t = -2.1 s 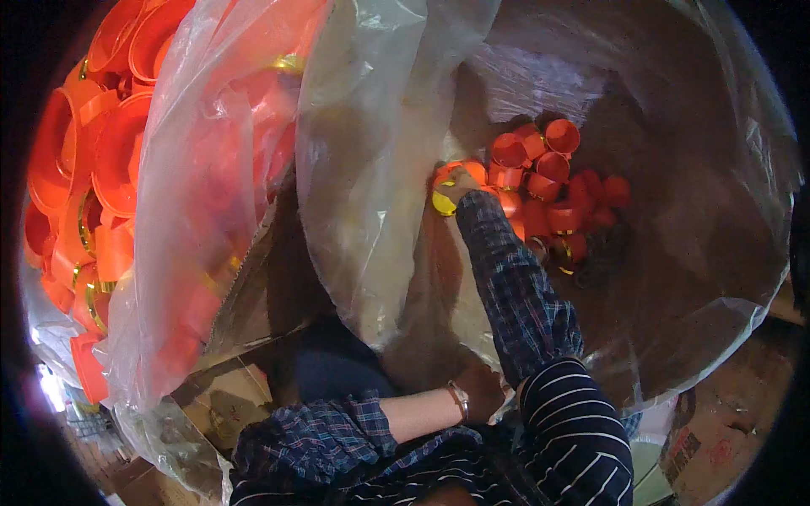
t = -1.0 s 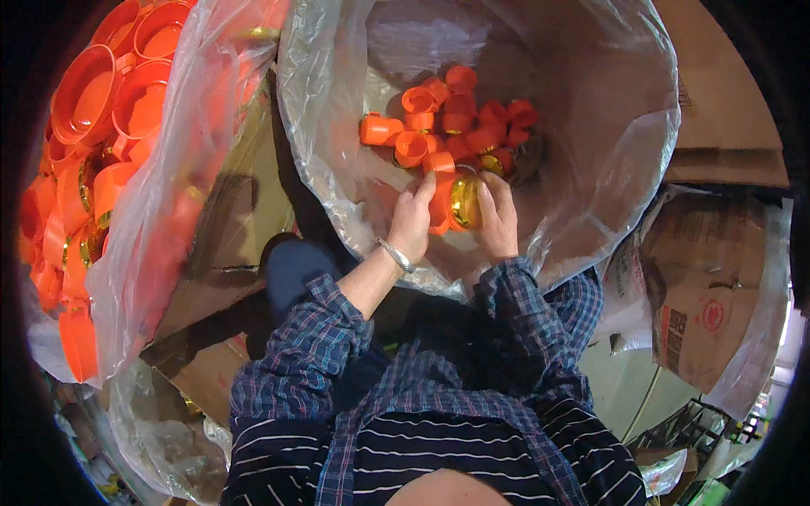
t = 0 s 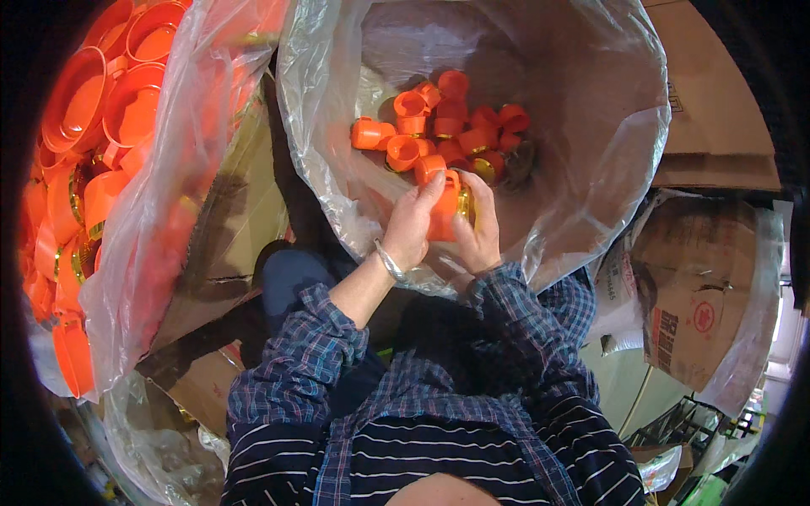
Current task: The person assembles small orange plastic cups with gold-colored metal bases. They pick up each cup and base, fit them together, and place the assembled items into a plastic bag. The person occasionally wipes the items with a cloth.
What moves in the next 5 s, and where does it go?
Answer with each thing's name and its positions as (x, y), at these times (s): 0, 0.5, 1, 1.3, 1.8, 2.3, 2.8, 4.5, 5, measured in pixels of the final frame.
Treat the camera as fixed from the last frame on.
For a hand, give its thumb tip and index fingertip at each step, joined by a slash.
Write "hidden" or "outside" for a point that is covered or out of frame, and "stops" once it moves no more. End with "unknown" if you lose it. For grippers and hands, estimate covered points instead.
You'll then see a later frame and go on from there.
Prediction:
orange plastic cup: (442, 206) (451, 203) (447, 198) (433, 205) (444, 165) (444, 165) hidden hidden hidden
gold metal base: (464, 205) (460, 203) (455, 201) (453, 200) (449, 190) hidden hidden hidden hidden
orange plastic cup: (371, 134) (371, 134) (371, 134) (371, 134) (371, 134) (371, 134) (358, 133) (423, 216) (421, 215)
left hand: (441, 178)/(454, 185) (449, 193)/(450, 191) (442, 186)/(442, 180) (413, 168)/(429, 170) (464, 277)/(453, 254) (439, 328)/(440, 304) (446, 323)/(446, 306) (428, 212)/(418, 219) (425, 212)/(414, 218)
right hand: (467, 202)/(469, 175) (469, 185)/(452, 177) (471, 181)/(449, 176) (436, 207)/(458, 175) (474, 222)/(477, 217) (456, 136)/(459, 136) (350, 145)/(363, 120) (452, 127)/(440, 126) (420, 149)/(424, 145)

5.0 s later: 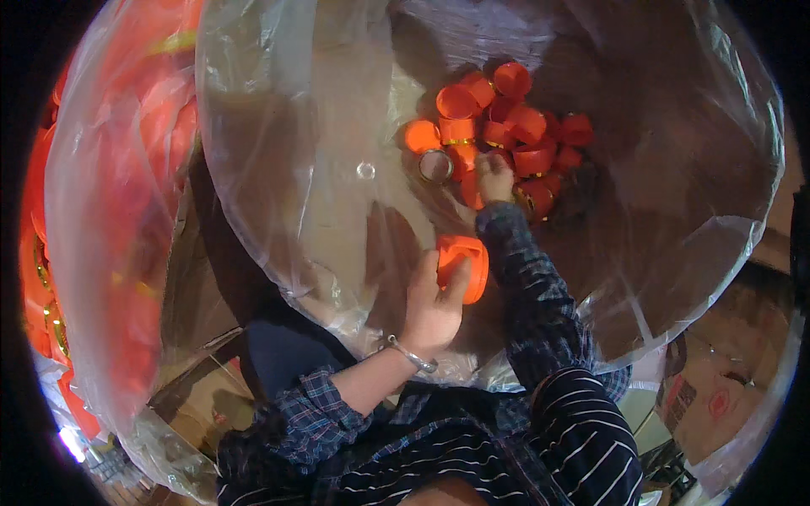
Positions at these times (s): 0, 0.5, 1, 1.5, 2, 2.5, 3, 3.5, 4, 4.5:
orange plastic cup: (462, 268) (459, 260) (461, 235) (465, 249) (484, 232) (585, 173) (576, 154) stops
gold metal base: hidden (429, 187) (492, 242) (488, 263) (554, 227) (603, 199) hidden hidden hidden hidden
orange plastic cup: hidden hidden hidden hidden (479, 187) (479, 187) (479, 187) (483, 195) (486, 203) (506, 303)
gold metal base: (435, 166) (435, 166) (435, 166) (435, 166) (435, 166) (435, 166) (436, 162) (454, 179) (522, 240) (535, 278)
left hand: (468, 265)/(453, 266) (455, 254)/(445, 254) (438, 218)/(451, 204) (461, 225)/(476, 220) (500, 262)/(496, 249) (504, 285)/(485, 275) (487, 359)/(488, 345) (485, 367)/(488, 350) (492, 292)/(492, 240) (493, 255)/(513, 252)
right hand: (467, 159)/(472, 153) (407, 188)/(427, 179) (509, 228)/(500, 210) (485, 265)/(497, 226) (520, 244)/(507, 224) (590, 186)/(603, 179) (428, 173)/(429, 162) (441, 156)/(445, 152) (503, 205)/(504, 205) (563, 225)/(542, 228)

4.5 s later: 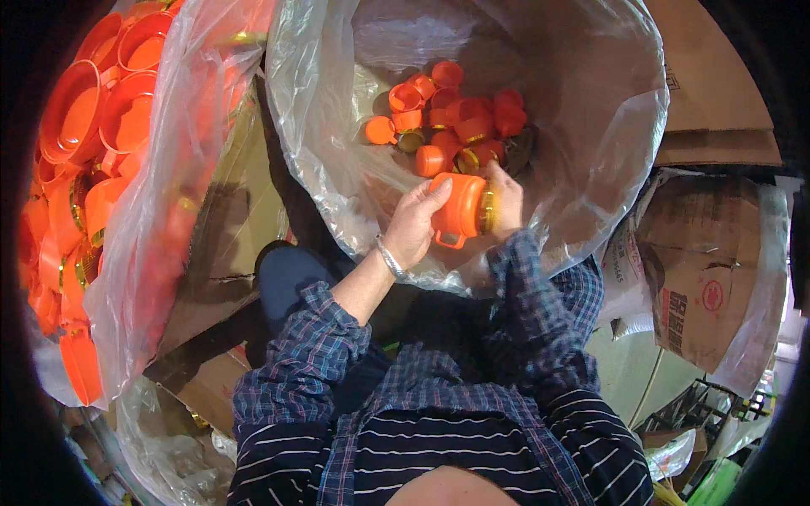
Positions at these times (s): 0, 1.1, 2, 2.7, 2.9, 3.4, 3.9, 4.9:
orange plastic cup: (457, 207) (432, 200) (430, 198) (439, 200) (446, 198) (443, 223) (439, 208) hidden
gold metal base: (487, 209) (445, 189) (445, 192) (456, 197) (459, 199) (457, 226) hidden hidden
left hand: (440, 179)/(457, 178) (433, 175)/(445, 181) (415, 164)/(436, 176) (429, 174)/(450, 185) (430, 172)/(444, 184) (432, 180)/(453, 190) (426, 177)/(445, 187) (414, 183)/(392, 176)
right hand: (497, 159)/(482, 168) (458, 185)/(452, 170) (449, 182)/(449, 165) (464, 183)/(458, 173) (466, 182)/(448, 179) (441, 244)/(456, 193) (446, 194)/(458, 180) (427, 157)/(441, 166)

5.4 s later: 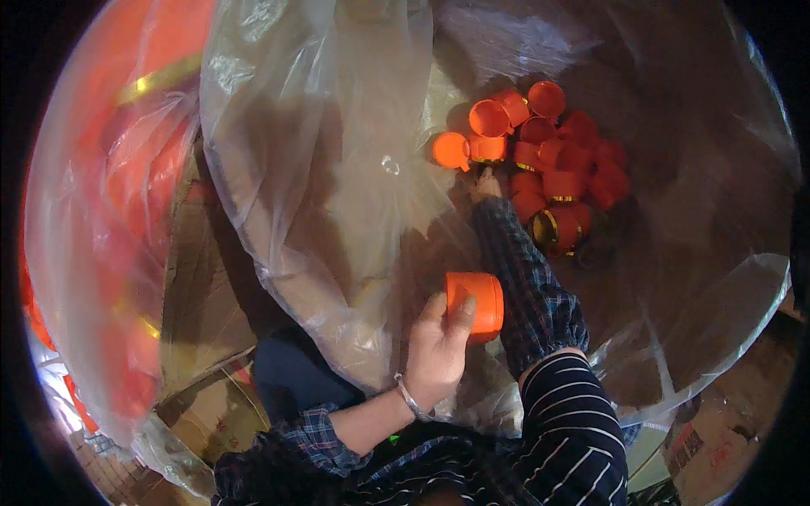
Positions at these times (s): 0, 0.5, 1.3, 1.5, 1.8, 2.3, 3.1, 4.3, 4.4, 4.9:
orange plastic cup: (473, 305) (454, 275) (490, 300) (499, 301) (490, 306) (517, 307) (534, 315) (621, 203) stops
gold metal base: (485, 178) (535, 222) (505, 318) (508, 313) (511, 306) (534, 341) (554, 343) hidden hidden hidden
orange plastic cup: (451, 149) (451, 149) (451, 149) (451, 149) (451, 149) (451, 149) (451, 149) (451, 149) (451, 149) (446, 167)
left hand: (472, 299)/(469, 299) (431, 262)/(442, 244) (481, 278)/(498, 276) (511, 299)/(511, 290) (482, 269)/(506, 282) (525, 330)/(526, 294) (536, 346)/(543, 315) (505, 316)/(503, 309) (503, 323)/(501, 316) (483, 348)/(479, 328)
right hand: (463, 175)/(482, 165) (532, 204)/(531, 192) (481, 317)/(521, 282) (508, 295)/(524, 269) (495, 310)/(520, 279) (572, 290)/(535, 279) (598, 301)/(559, 275) (589, 187)/(607, 169) (503, 187)/(514, 159) (440, 179)/(450, 150)

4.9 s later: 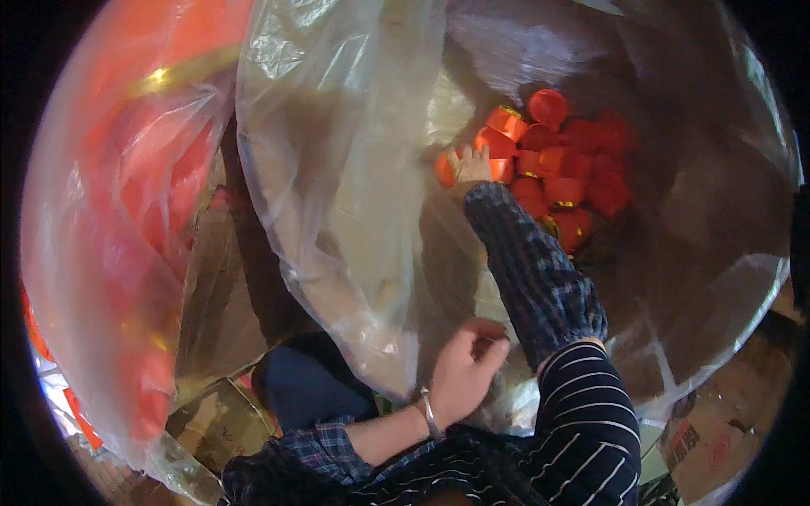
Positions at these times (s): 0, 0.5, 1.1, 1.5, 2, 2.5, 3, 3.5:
orange plastic cup: (449, 168) (489, 323) (503, 330) (512, 325) (501, 326) (507, 316) (490, 359) (506, 345)
gold metal base: hidden hidden hidden hidden (515, 220) (549, 272) (518, 350) (533, 321)
left hand: (498, 346)/(494, 327) (505, 307)/(497, 293) (524, 329)/(516, 318) (532, 328)/(523, 317) (523, 324)/(513, 314) (481, 271)/(502, 260) (497, 287)/(520, 288) (506, 291)/(526, 295)
right hand: (443, 181)/(452, 151) (545, 226)/(541, 231) (547, 183)/(546, 181) (512, 228)/(523, 220) (511, 228)/(519, 218) (575, 253)/(563, 240) (499, 348)/(538, 310) (537, 323)/(547, 288)

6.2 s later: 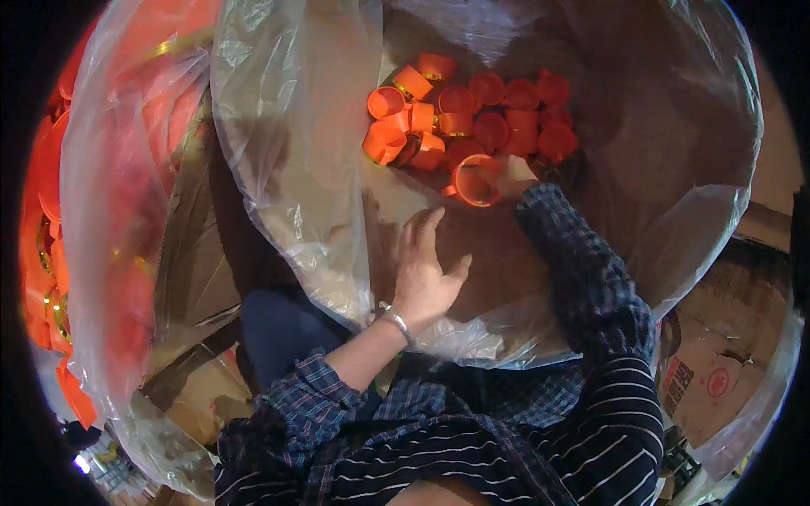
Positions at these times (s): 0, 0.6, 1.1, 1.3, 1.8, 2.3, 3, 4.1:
orange plastic cup: (476, 181) (451, 217) (491, 292) (499, 309) (474, 256) (463, 266) (457, 259) (461, 253)
gold metal base: (480, 181) (448, 222) (512, 271) (534, 288) (562, 262) (489, 258) (483, 252) (491, 255)
left hand: (464, 253)/(450, 227) (460, 250)/(442, 238) (476, 301)/(479, 272) (489, 319)/(492, 276) (475, 239)/(483, 238) (460, 235)/(472, 232) (453, 224)/(468, 225) (453, 223)/(473, 229)
right hand: (485, 179)/(481, 168) (475, 199)/(466, 188) (485, 309)/(489, 285) (511, 290)/(511, 287) (585, 249)/(571, 235) (480, 260)/(495, 230) (481, 245)/(490, 216) (491, 234)/(495, 220)

